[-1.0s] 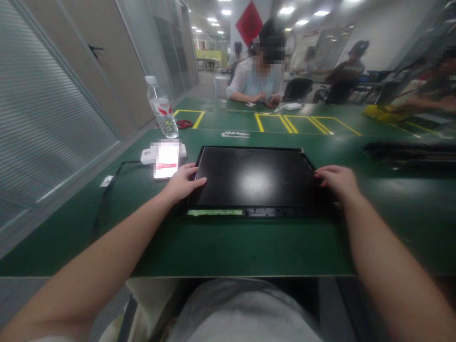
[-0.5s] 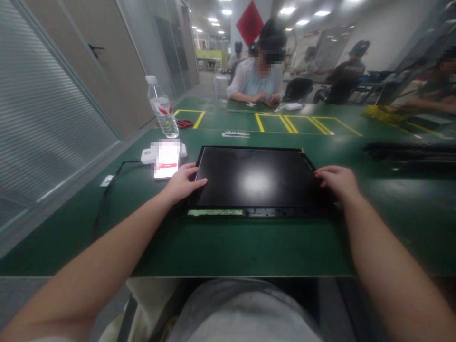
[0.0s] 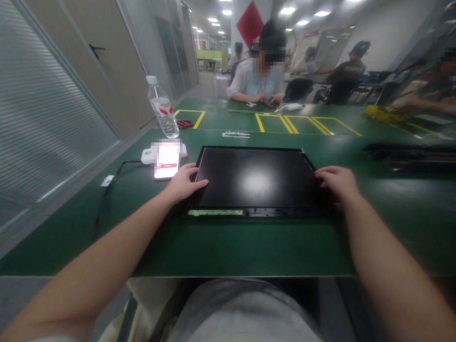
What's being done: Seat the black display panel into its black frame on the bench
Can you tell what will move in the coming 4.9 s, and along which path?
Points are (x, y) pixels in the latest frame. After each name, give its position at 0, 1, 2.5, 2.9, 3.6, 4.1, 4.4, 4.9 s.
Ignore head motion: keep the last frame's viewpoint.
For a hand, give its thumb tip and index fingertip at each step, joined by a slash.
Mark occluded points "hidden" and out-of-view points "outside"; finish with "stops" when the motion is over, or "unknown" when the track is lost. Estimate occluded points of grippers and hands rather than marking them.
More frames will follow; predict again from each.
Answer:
left hand: (207, 181)/(204, 175) (208, 181)/(203, 175) (213, 185)/(214, 178) (216, 199)/(221, 190) (221, 206)/(227, 193) stops

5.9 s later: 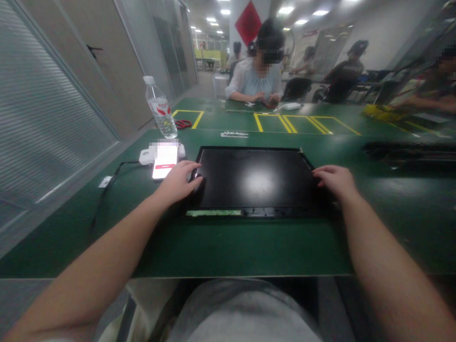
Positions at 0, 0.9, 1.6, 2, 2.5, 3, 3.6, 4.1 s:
black display panel: (254, 177) (255, 175) (253, 173) (253, 172) (253, 170) (253, 170) (253, 168) (252, 165)
left hand: (203, 177)/(202, 169) (193, 176)/(200, 175) (197, 170)/(195, 164) (201, 169)/(190, 158) (201, 169)/(200, 158) (201, 170)/(202, 157) (201, 169)/(205, 154) (200, 169)/(204, 150)

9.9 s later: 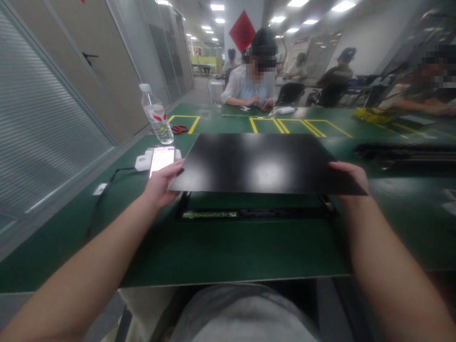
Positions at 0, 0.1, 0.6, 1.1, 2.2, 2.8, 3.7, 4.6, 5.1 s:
black display panel: (261, 163) (254, 165) (235, 165) (237, 166) (247, 176) stops
left hand: (184, 167)/(189, 159) (183, 167)/(186, 159) (174, 162)/(177, 153) (180, 166)/(182, 156) (197, 182)/(193, 170) (199, 182)/(198, 172) (199, 179)/(202, 169) stops
right hand: (327, 166)/(327, 161) (319, 169)/(318, 163) (309, 173)/(305, 168) (312, 173)/(311, 166) (315, 172)/(315, 170) (314, 174)/(313, 172) (316, 176)/(312, 174) stops

